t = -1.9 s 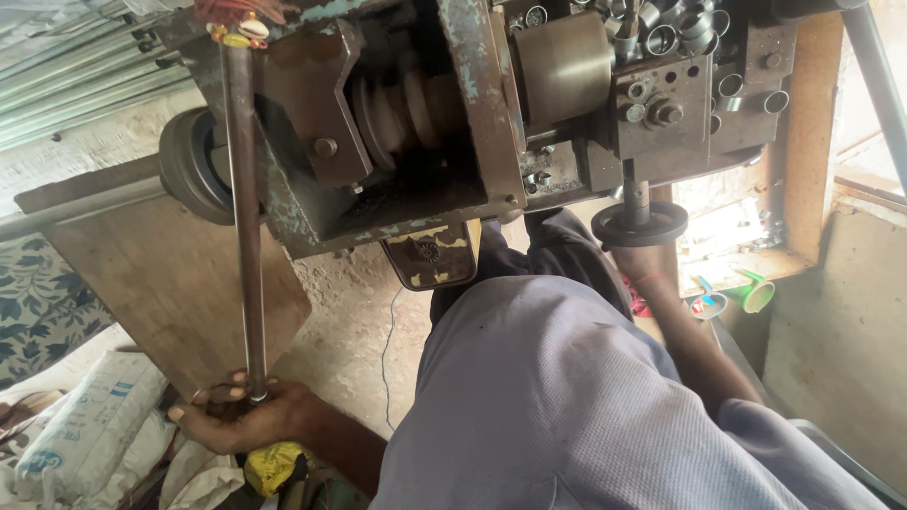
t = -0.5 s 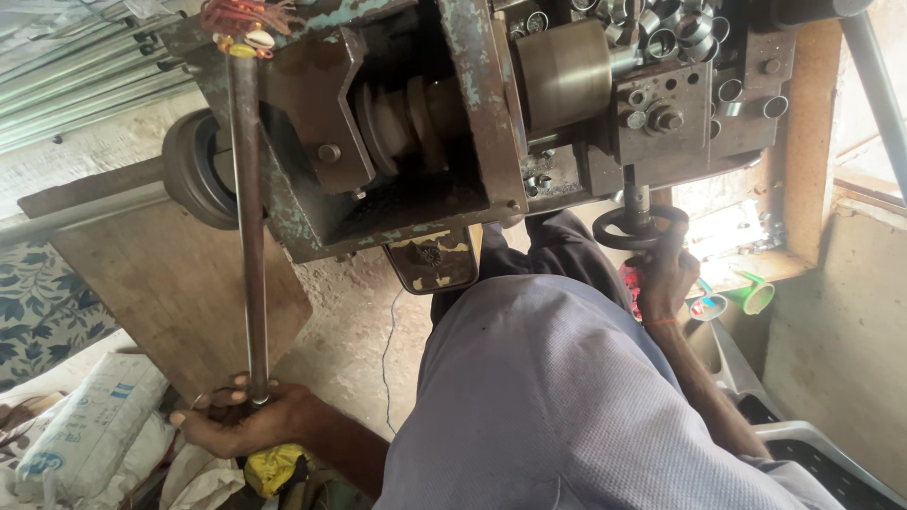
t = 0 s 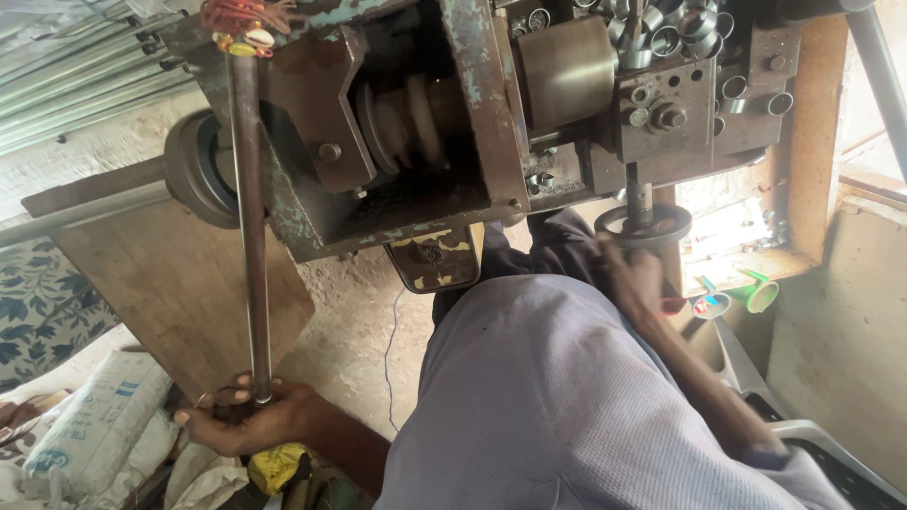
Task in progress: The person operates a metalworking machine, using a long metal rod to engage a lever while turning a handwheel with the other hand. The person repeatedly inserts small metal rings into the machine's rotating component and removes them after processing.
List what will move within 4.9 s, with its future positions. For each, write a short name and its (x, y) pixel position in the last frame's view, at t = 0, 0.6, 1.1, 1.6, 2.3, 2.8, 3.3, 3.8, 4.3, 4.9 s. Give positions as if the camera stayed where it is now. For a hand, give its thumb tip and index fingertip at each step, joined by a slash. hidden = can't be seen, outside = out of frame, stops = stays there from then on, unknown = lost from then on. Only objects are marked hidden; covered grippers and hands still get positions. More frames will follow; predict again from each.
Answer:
left hand: (233, 382)/(185, 417) (239, 404)/(200, 423) (168, 422)/(211, 405) (173, 427)/(213, 404) (217, 391)/(175, 405) (244, 385)/(189, 417) (166, 422)/(208, 403) (170, 419)/(210, 405) (172, 418)/(210, 397) (204, 403)/(198, 397)
right hand: (609, 235)/(608, 242) (611, 233)/(622, 213) (650, 232)/(642, 227) (687, 232)/(638, 245) (648, 219)/(641, 220) (632, 235)/(633, 219) (604, 234)/(607, 229) (697, 227)/(646, 243) (608, 248)/(606, 233) (637, 239)/(633, 221)

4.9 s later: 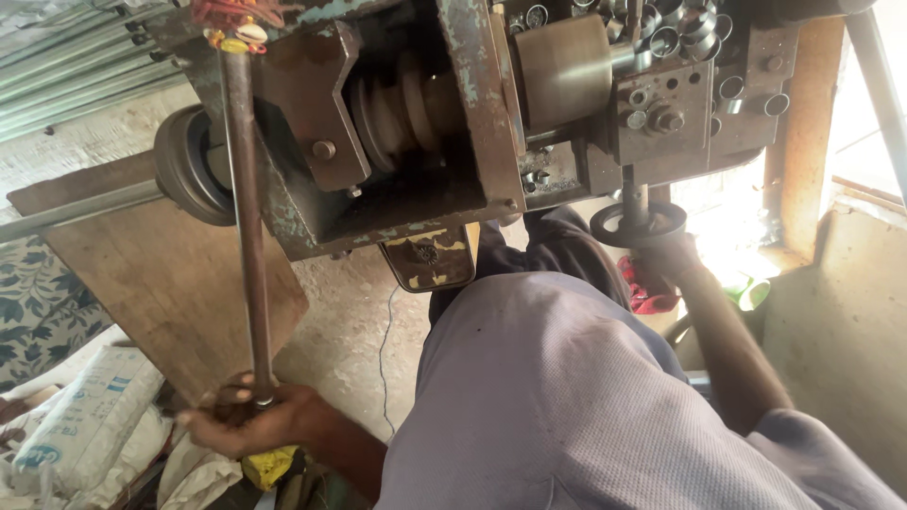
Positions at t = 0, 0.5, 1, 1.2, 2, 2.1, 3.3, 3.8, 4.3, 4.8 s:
left hand: (205, 402)/(198, 397) (163, 420)/(210, 404) (169, 418)/(215, 404) (170, 419)/(215, 402) (185, 422)/(208, 396) (185, 423)/(225, 399) (167, 417)/(213, 402) (166, 418)/(205, 400) (171, 424)/(220, 401) (162, 423)/(207, 406)
right hand: (635, 238)/(631, 220) (598, 247)/(601, 232) (681, 225)/(644, 243) (703, 224)/(651, 243) (597, 241)/(604, 234) (628, 238)/(630, 218) (675, 224)/(640, 236) (649, 258)/(638, 250) (593, 236)/(595, 235) (619, 243)/(610, 254)

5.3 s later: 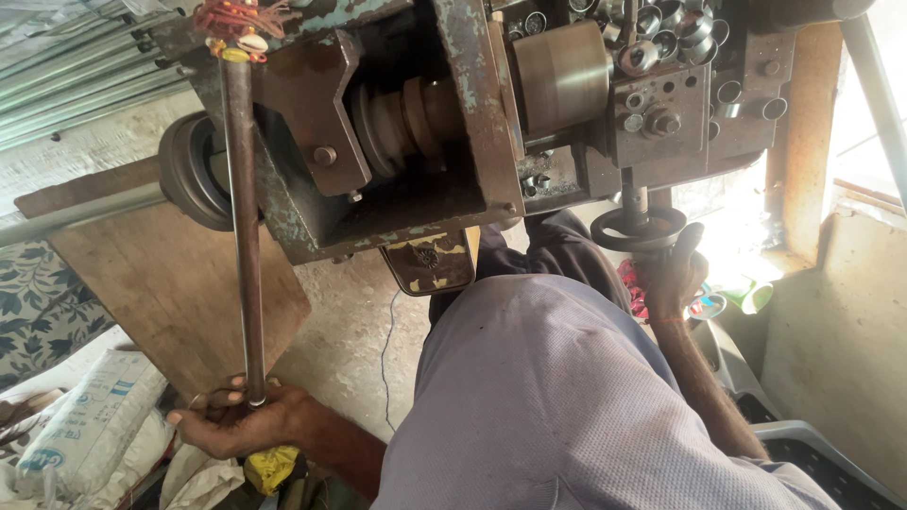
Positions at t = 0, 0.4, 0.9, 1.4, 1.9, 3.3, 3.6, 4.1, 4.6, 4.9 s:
left hand: (168, 420)/(214, 402) (173, 420)/(210, 400) (199, 408)/(209, 404) (169, 419)/(207, 404) (172, 420)/(216, 405) (171, 416)/(216, 404) (168, 415)/(205, 402) (168, 417)/(209, 403) (166, 417)/(203, 401) (250, 388)/(208, 413)
right hand: (699, 225)/(651, 244) (623, 217)/(619, 222) (641, 244)/(635, 232) (618, 231)/(614, 224) (692, 225)/(647, 227) (637, 256)/(630, 246) (606, 243)/(601, 243) (699, 222)/(648, 239) (646, 256)/(648, 243) (599, 233)/(597, 229)

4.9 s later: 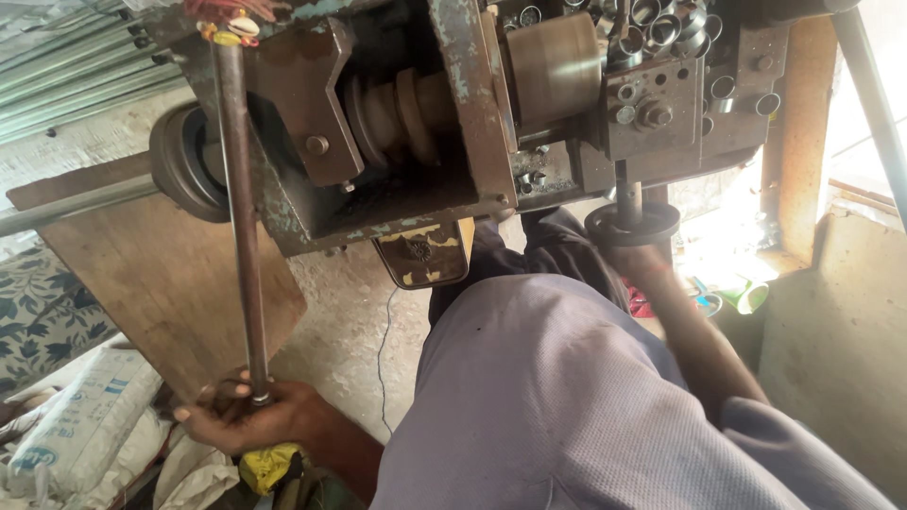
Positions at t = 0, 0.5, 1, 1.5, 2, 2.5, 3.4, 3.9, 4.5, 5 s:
long steel lever rod: (242, 215) (242, 221) (245, 222) (248, 223) (246, 222) (247, 225) (247, 224) (248, 221) (255, 207) (276, 208)
left hand: (246, 388)/(205, 414) (166, 419)/(214, 407) (170, 417)/(212, 398) (174, 416)/(216, 400) (174, 417)/(212, 396) (167, 416)/(213, 401) (173, 417)/(216, 398) (177, 413)/(208, 398) (227, 389)/(241, 378) (334, 352)/(314, 329)
right hand: (598, 233)/(595, 228) (652, 245)/(640, 237) (669, 220)/(634, 247) (641, 238)/(626, 244) (605, 263)/(607, 271) (605, 259)/(611, 243) (695, 218)/(649, 229) (614, 220)/(608, 224) (622, 272)/(609, 260) (674, 204)/(689, 198)

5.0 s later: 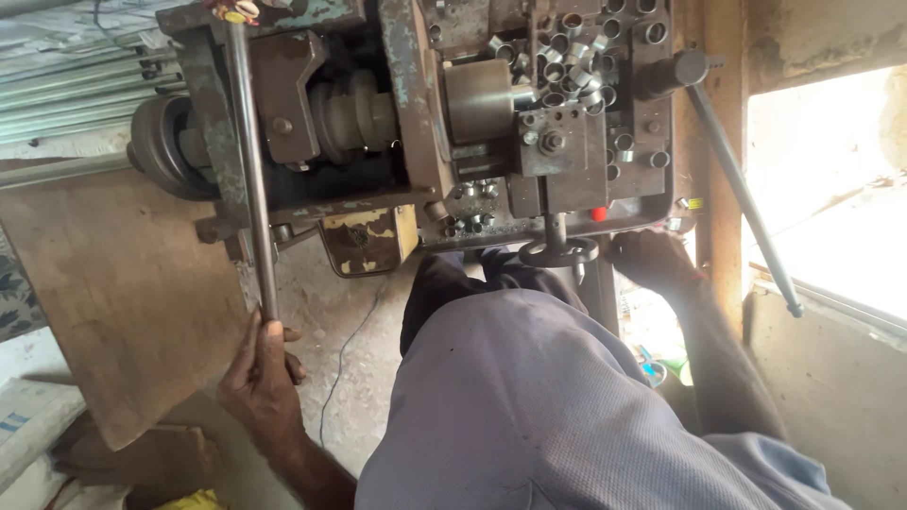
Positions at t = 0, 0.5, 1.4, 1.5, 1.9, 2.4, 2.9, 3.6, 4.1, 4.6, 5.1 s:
long steel lever rod: (254, 184) (265, 178) (280, 163) (295, 163) (313, 183) (273, 218) (279, 172) (278, 161) (276, 162) (277, 164) (274, 170)
pile of small metal rings: (567, 71) (563, 70) (575, 56) (579, 74) (610, 80) (578, 66) (563, 61) (553, 57) (562, 54) (550, 52) (545, 46)
left hand: (275, 327)/(261, 305) (285, 320)/(269, 300) (294, 308)/(285, 289) (303, 309)/(293, 289) (323, 310)/(318, 291) (305, 328)/(295, 309) (300, 318)/(290, 301) (303, 311)/(290, 295) (301, 313)/(289, 297) stops
right hand: (601, 252)/(615, 251) (603, 141)/(589, 7) (605, 117)/(588, 21) (611, 119)/(599, 31) (624, 122)/(603, 57) (596, 100)/(574, 51) (583, 87)/(574, 24) (553, 82)/(540, 34) (550, 76)/(550, 33) (553, 66)/(546, 51) (554, 57)/(551, 30)

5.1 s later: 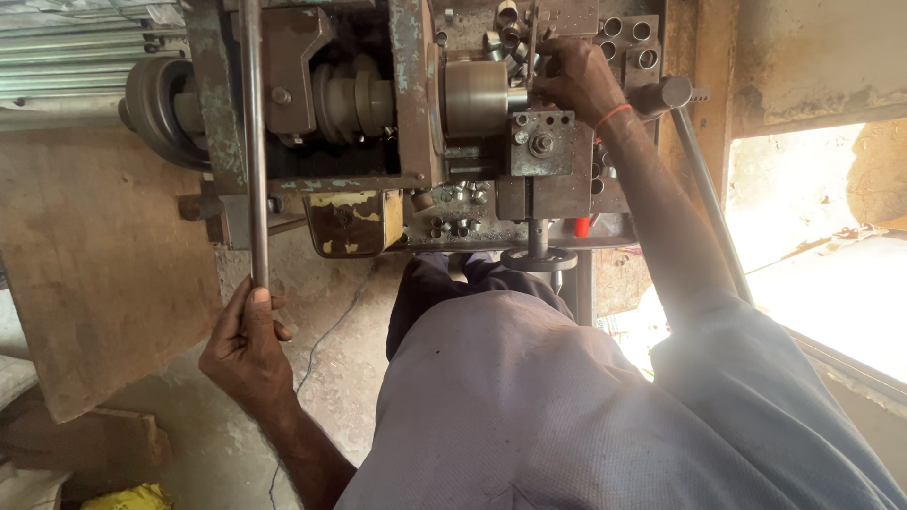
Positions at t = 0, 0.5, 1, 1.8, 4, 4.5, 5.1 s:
left hand: (260, 290)/(252, 276) (262, 289)/(255, 275) (260, 290)/(252, 277) (260, 292)/(251, 278) (244, 300)/(244, 294) stops
right hand: (540, 82)/(539, 58) (554, 82)/(546, 56) (547, 86)/(541, 76) (540, 87)/(531, 68) outside/(568, 23) (584, 52)/(547, 108) (615, 35)/(622, 46)

